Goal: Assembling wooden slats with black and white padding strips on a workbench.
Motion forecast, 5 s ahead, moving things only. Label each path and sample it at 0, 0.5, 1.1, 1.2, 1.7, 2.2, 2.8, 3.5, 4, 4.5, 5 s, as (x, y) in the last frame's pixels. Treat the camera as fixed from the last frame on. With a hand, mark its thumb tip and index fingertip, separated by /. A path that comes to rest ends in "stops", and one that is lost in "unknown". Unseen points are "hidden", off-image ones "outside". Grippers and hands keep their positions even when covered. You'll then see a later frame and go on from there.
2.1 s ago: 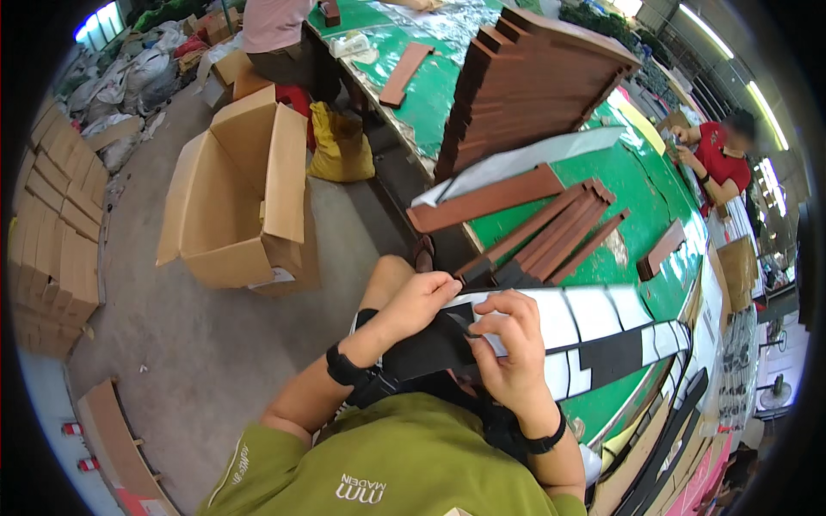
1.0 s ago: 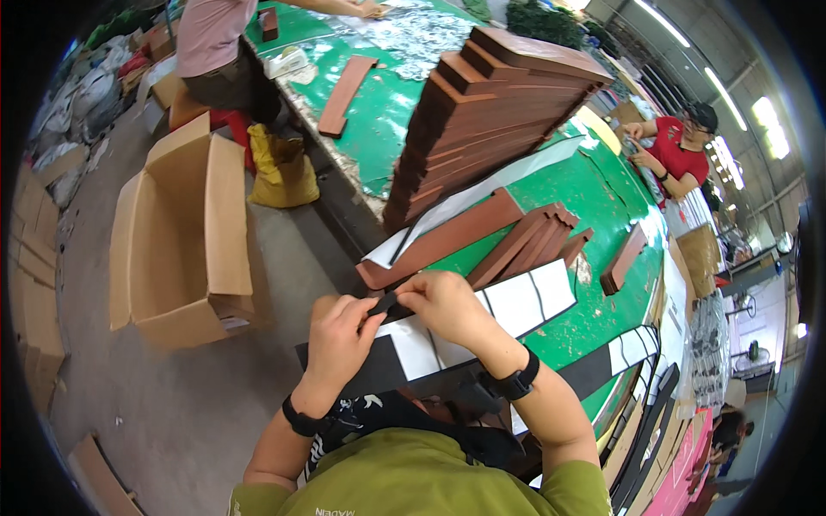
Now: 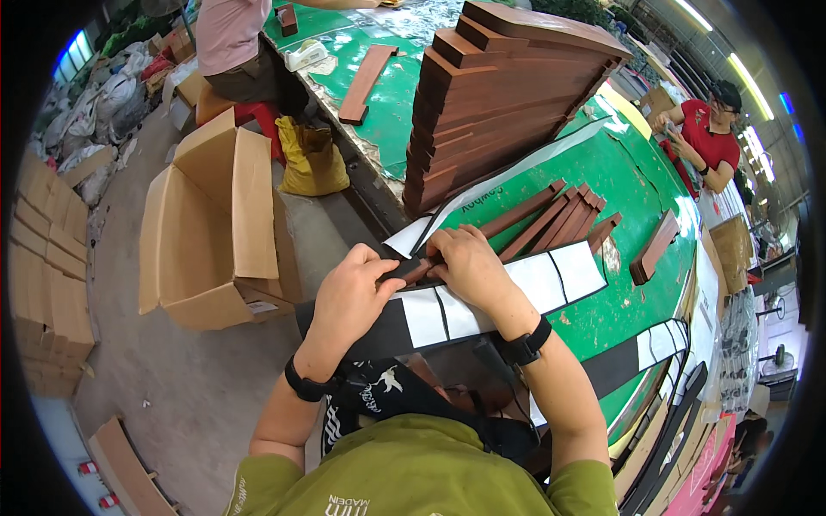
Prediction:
short black and white padding sheet: (465, 311) (465, 311) (465, 311) (465, 311) (465, 311) (465, 311) (465, 311) (597, 319) (729, 365) (696, 428) (666, 424)
brown wooden slat: (488, 228) (495, 225) (492, 226) (492, 226) (490, 228) (490, 227) (505, 223) (515, 236) (525, 250) (513, 222) (497, 223)
brown wooden slat: (527, 236) (527, 236) (527, 236) (527, 236) (527, 236) (527, 236) (527, 236) (527, 236) (527, 236) (527, 236) (504, 241)
left hand: (399, 285)/(389, 265) (404, 286)/(392, 271) (403, 282)/(393, 270) (403, 282)/(393, 270) (403, 282)/(393, 271) (399, 287)/(389, 271) (398, 279)/(390, 257) (503, 259)/(499, 236) (589, 309)/(595, 280) (468, 264)/(453, 236) (458, 257)/(459, 230)
right hand: (433, 270)/(434, 253) (428, 273)/(431, 256) (429, 273)/(431, 257) (428, 273)/(431, 256) (425, 272)/(427, 255) (415, 266)/(433, 261) (413, 262)/(430, 254) (478, 395)/(576, 344) (693, 413)/(711, 441) (684, 438)/(696, 458) (650, 421)/(669, 432)

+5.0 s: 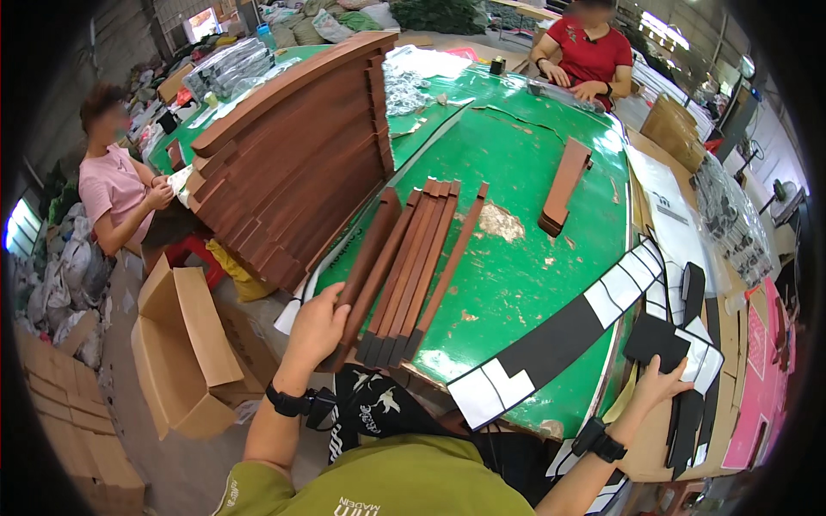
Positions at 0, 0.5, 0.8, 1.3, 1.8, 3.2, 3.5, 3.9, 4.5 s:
short black and white padding sheet: (678, 351) (665, 365) stops
long black and white padding sheet: (552, 341) (552, 341) (552, 341) (495, 322) (451, 350) (449, 351) (431, 350) (430, 349) (435, 396)
brown wooden slat: (364, 262) (385, 261) (381, 267) (391, 251) stops
brown wooden slat: (377, 273) (395, 266) (392, 270) (401, 254) stops
small black foam pad: hidden (357, 355) (353, 350) (354, 340) (355, 328) stops
small black foam pad: hidden hidden hidden hidden hidden hidden (433, 336) (440, 334) (478, 301)
left hand: (346, 307)/(340, 283) (392, 327)/(369, 278) (380, 363)/(361, 323) (374, 344)/(373, 311) (408, 375)/(426, 340) (437, 332)/(443, 339) (429, 332)/(444, 335) (436, 333)/(441, 337) (444, 368)/(440, 359)
right hand: (659, 357)/(687, 356) (483, 432)/(497, 380) (504, 413)/(496, 380) (465, 390)/(451, 373) (431, 429)/(426, 404) (451, 353)/(458, 328) (441, 354)/(443, 331) (444, 350)/(448, 328) (478, 317)/(503, 291)

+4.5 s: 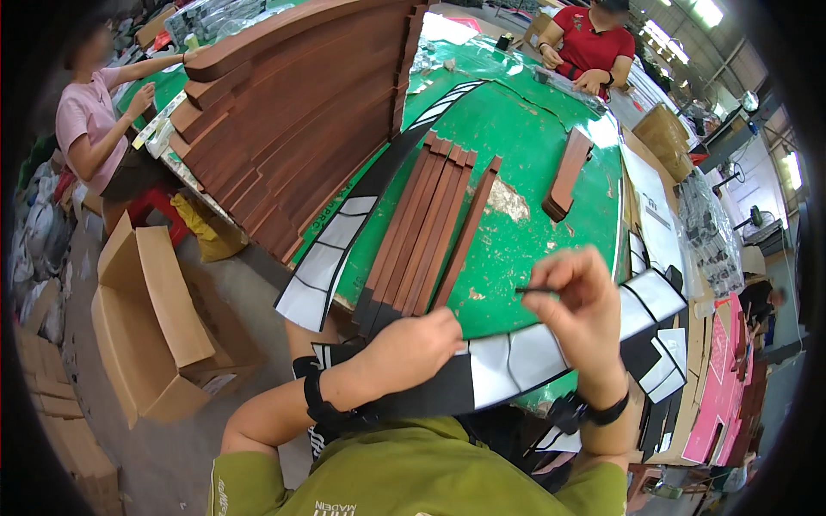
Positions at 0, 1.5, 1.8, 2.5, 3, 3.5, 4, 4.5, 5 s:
long black and white padding sheet: (454, 381) (457, 363) (456, 363) (457, 363) (455, 367) (454, 335) (452, 337) (453, 337) (448, 366)
small black foam pad: (534, 290) (509, 169) (508, 170) (500, 169) (502, 167) (495, 163) stops
small black foam pad: hidden hidden hidden hidden hidden hidden hidden (451, 334) (503, 164)
left hand: (457, 349)/(453, 340) (448, 357)/(437, 347) (448, 356)/(438, 347) (448, 354)/(439, 345) (450, 353)/(440, 343) (455, 330)/(444, 327) (450, 300)/(449, 278) (444, 302)/(448, 278) (454, 343)/(449, 329)
right hand: (520, 304)/(550, 280) (490, 178)/(504, 163) (490, 178)/(506, 164) (489, 186)/(503, 158) (496, 177)/(501, 161) (517, 196)/(517, 179) (464, 334)/(461, 301) (462, 341)/(467, 329) (500, 176)/(508, 155)

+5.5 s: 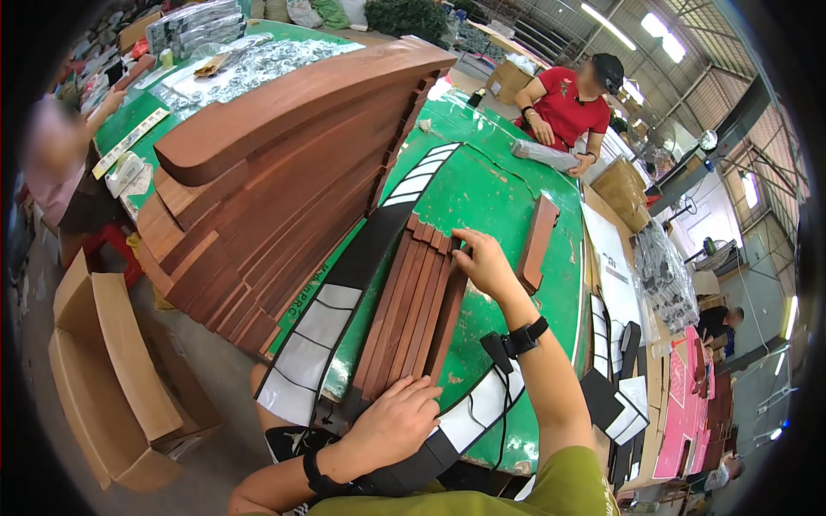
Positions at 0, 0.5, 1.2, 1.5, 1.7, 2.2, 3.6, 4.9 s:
long black and white padding sheet: (436, 444) (436, 444) (435, 445) (433, 446) (431, 444) (435, 420) (406, 392) (417, 446)
brown wooden slat: (429, 316) (429, 316) (427, 318) (435, 314) (430, 317) (522, 333) stops
left hand: (435, 425)/(429, 413) (435, 425)/(430, 413) (435, 424)/(429, 414) (434, 424)/(430, 413) (429, 423)/(424, 414) (418, 398)/(412, 393) (391, 370)/(397, 349) (427, 420)/(421, 411)
right hand: (453, 254)/(451, 234) (451, 254)/(449, 231) (449, 255)/(447, 228) (454, 257)/(455, 226) (443, 256)/(447, 229) (457, 364)/(457, 341) (435, 405)/(433, 377) (467, 379)/(477, 359)

